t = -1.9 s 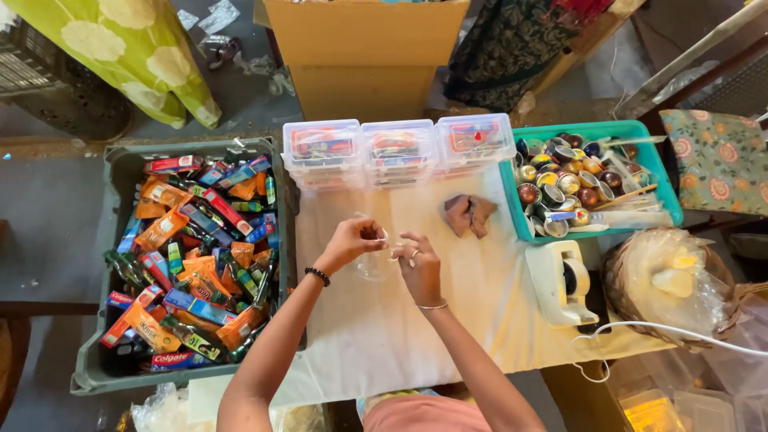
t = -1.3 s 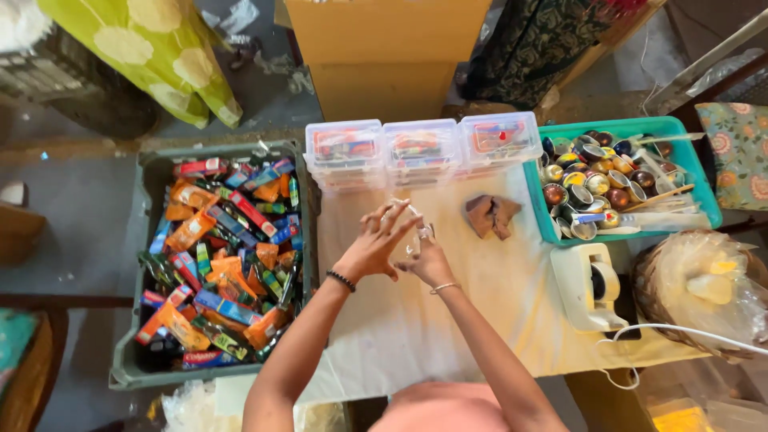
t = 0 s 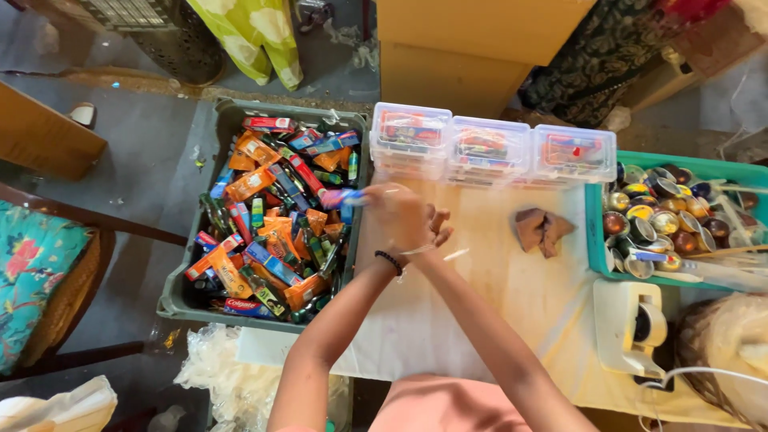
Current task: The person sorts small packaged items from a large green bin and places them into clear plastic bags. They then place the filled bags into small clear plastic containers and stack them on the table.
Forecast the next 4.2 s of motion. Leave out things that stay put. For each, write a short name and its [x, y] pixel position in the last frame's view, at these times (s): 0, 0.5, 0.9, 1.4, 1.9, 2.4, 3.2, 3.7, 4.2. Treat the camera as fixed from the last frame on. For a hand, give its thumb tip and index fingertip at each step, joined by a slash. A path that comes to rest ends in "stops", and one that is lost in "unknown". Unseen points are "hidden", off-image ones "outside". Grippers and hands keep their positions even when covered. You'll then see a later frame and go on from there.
clear plastic bag: [446, 244] [441, 230] [436, 235] [431, 228] [435, 218] [439, 197] [412, 191] [430, 188] [433, 188]
blue toothpaste box: [342, 198] [472, 225] [448, 243] [428, 234] [434, 225] [421, 206] [411, 200] [421, 199] [425, 195]
orange sachet: [317, 221] [317, 221] [317, 221] [317, 221] [317, 221] [380, 222] [460, 224] [437, 192] [441, 185]
left hand: [448, 240]/[444, 218] [440, 222]/[445, 204] [447, 226]/[447, 216] [447, 203]/[444, 200] [429, 208]/[436, 212] [432, 194]/[435, 185] [414, 179]/[419, 177] [418, 179]/[427, 177] [433, 182]/[441, 175]
right hand: [369, 196]/[367, 191] [499, 227]/[497, 222] [465, 245]/[462, 236] [437, 244]/[451, 215] [452, 239]/[456, 234] [313, 217]/[310, 205] [473, 222]/[476, 217] [452, 206]/[470, 199] [463, 207]/[473, 210]

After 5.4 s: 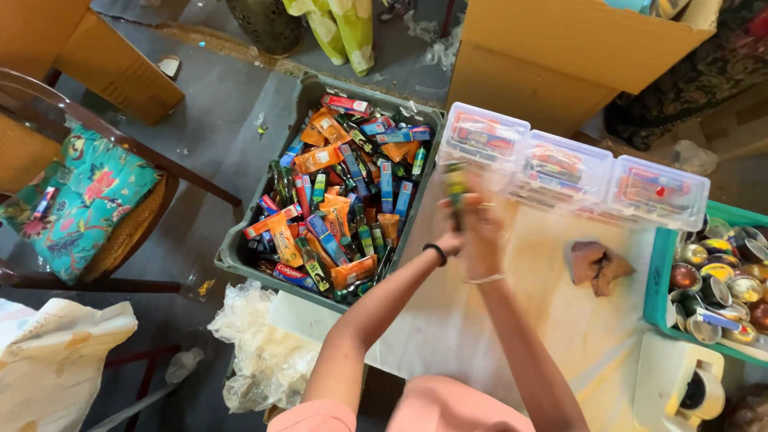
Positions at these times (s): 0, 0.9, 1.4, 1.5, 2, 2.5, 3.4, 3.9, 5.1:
clear plastic bag: hidden [481, 199] [501, 220] [500, 220] [498, 275] [504, 307] [479, 301] [488, 328] [446, 286]
blue toothpaste box: hidden [476, 205] [489, 223] [490, 224] [475, 275] [485, 304] [463, 302] [476, 335] [430, 295]
orange sachet: hidden [494, 193] [511, 212] [511, 214] [500, 271] [491, 283] [479, 298] [486, 326] [438, 279]
small dark green bottle: [456, 194] [529, 211] [521, 203] [525, 207] [517, 273] [508, 297] [490, 296] [496, 319] [449, 273]
left hand: [485, 234]/[481, 209] [491, 193]/[493, 194] [509, 214]/[513, 207] [509, 220]/[512, 211] [494, 274]/[499, 272] [489, 302]/[509, 298] [475, 303]/[475, 299] [487, 333]/[487, 327] [441, 285]/[439, 283]
right hand: [470, 197]/[465, 179] [545, 240]/[547, 226] [534, 237]/[559, 242] [536, 242]/[553, 240] [530, 270]/[527, 277] [527, 291]/[529, 294] outside outside [588, 279]/[615, 243]

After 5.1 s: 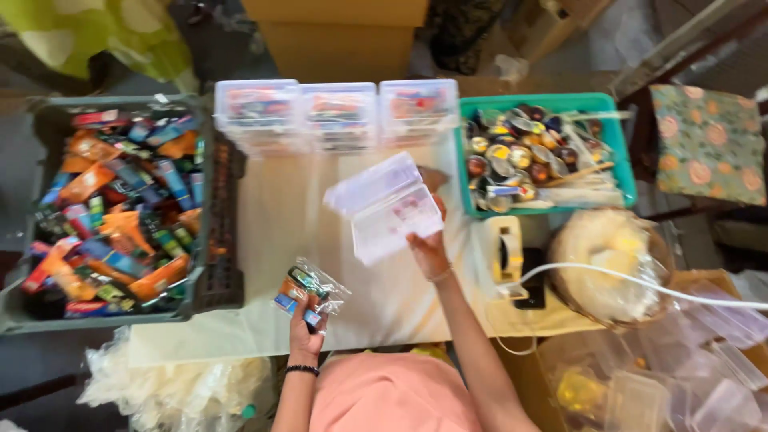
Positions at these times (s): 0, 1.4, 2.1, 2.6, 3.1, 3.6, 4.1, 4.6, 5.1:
clear plastic bag: [311, 294] [358, 236] [360, 239] [354, 235] [363, 247] [344, 210] [279, 106] hidden hidden
blue toothpaste box: [296, 310] [360, 225] [360, 225] [356, 224] hidden hidden hidden hidden hidden
orange sachet: [296, 292] [344, 237] [363, 239] hidden hidden hidden hidden hidden hidden
small dark green bottle: [307, 281] hidden [359, 253] hidden hidden hidden hidden hidden hidden
clear lidded plastic container: [386, 209] [352, 222] [356, 227] [347, 233] [358, 245] [336, 207] [268, 103] [245, 92] [245, 92]
left hand: [304, 296]/[304, 294] [323, 243]/[326, 236] [347, 250]/[353, 235] [336, 237]/[329, 216] [351, 264]/[352, 241] [341, 282]/[345, 260] [332, 292]/[331, 268] [326, 288]/[327, 265] [326, 286]/[325, 263]
right hand: [396, 249]/[415, 206] [342, 278]/[351, 243] [377, 231]/[379, 208] [366, 245]/[369, 231] [380, 276]/[361, 240] [374, 228]/[343, 200] [300, 136]/[276, 99] [349, 272]/[343, 248] [441, 342]/[448, 319]

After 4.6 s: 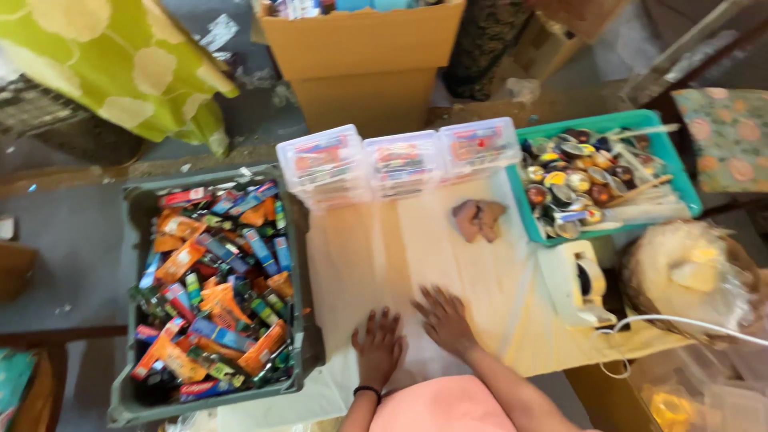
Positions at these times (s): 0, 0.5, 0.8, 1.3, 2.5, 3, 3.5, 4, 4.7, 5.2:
clear lidded plastic container: hidden hidden hidden hidden outside [479, 355] [411, 261] stops
left hand: [400, 338]/[398, 315] [397, 335]/[393, 312] [399, 327]/[392, 307] [406, 341]/[390, 322] [422, 344]/[404, 327] [419, 353]/[406, 330] [409, 367]/[402, 347] [245, 284]/[206, 281] [185, 347]/[186, 325] [244, 308]/[246, 294]
right hand: [421, 318]/[412, 295] [523, 377]/[524, 351] [591, 402]/[613, 387] [610, 368]/[609, 366] outside/[734, 429] [527, 379]/[545, 360] [459, 381]/[444, 345] [418, 344]/[409, 322] [546, 239]/[558, 224] [592, 431]/[586, 409]

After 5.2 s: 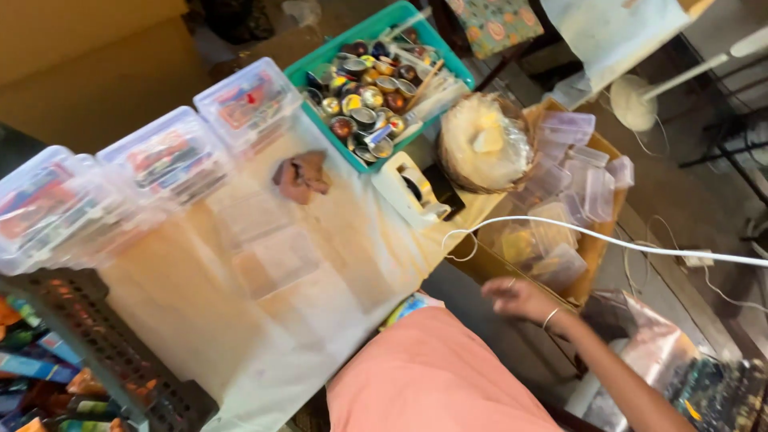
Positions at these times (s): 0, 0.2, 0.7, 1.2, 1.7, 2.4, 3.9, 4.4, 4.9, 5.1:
cream-white rounded lump: [487, 140] [487, 140] [484, 140] [516, 123] [540, 127] [519, 140] [519, 140] hidden hidden hidden
clear plastic bag: hidden hidden hidden hidden [471, 144] [392, 158] [203, 320] [145, 314] [159, 294] [142, 298]
orange sachet: outside outside outside outside outside outside outside outside [115, 399] [123, 372]
left hand: [92, 412]/[88, 394] [157, 373]/[148, 353] [484, 191]/[491, 177] [502, 184]/[496, 177] [468, 134]/[472, 141] [399, 158]/[398, 160] [221, 300]/[127, 313] [167, 295]/[100, 321] [162, 298]/[160, 276] [147, 305]/[147, 281]
right hand: [494, 308]/[485, 292] [534, 220]/[527, 207] [472, 158]/[469, 131] [522, 115]/[507, 115] [536, 128]/[524, 114] [548, 134]/[556, 109] [243, 301]/[246, 296] [173, 312]/[189, 305] outside outside

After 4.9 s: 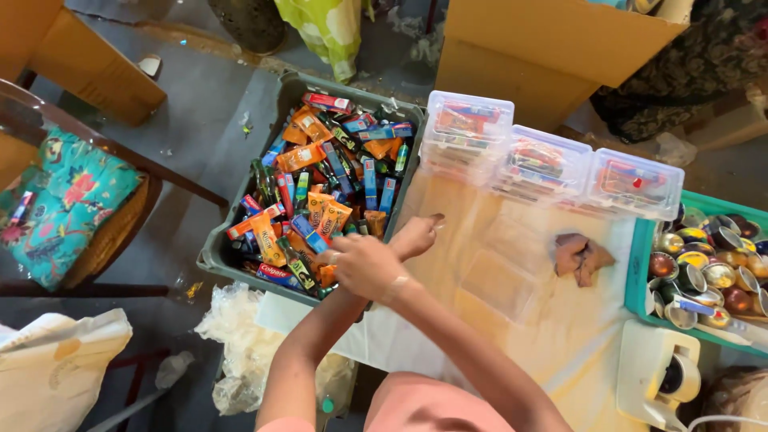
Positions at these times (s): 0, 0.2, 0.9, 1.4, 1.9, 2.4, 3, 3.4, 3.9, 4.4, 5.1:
clear plastic bag: [432, 223] [424, 216] [430, 219] [434, 225] [435, 224] [434, 228] [439, 205] [446, 200] [451, 206] [453, 210] [441, 201]
orange sachet: [388, 253] [404, 246] [460, 224] [455, 238] [458, 236] [438, 236] [444, 217] [447, 213] [457, 216] [455, 219] hidden
blue toothpaste box: [311, 235] [311, 235] [311, 235] [311, 235] [311, 235] [311, 235] [311, 235] [311, 235] [311, 235] [311, 235] [447, 208]
left hand: [432, 228]/[443, 216] [423, 222]/[436, 211] [431, 226]/[436, 215] [434, 219]/[431, 221] [435, 219]/[434, 215] [440, 208]/[440, 199] [425, 196]/[441, 199] [429, 190]/[452, 187] [434, 193]/[450, 188] [440, 198]/[456, 194] [437, 187]/[449, 196]
right hand: [337, 268]/[320, 262] [336, 272]/[321, 263] [474, 230]/[480, 237] [462, 241]/[469, 251] [464, 240]/[469, 249] [441, 248]/[444, 246] [438, 229]/[444, 227] [436, 240]/[444, 233] [447, 243]/[452, 234] [330, 241]/[330, 218] [459, 210]/[477, 188]

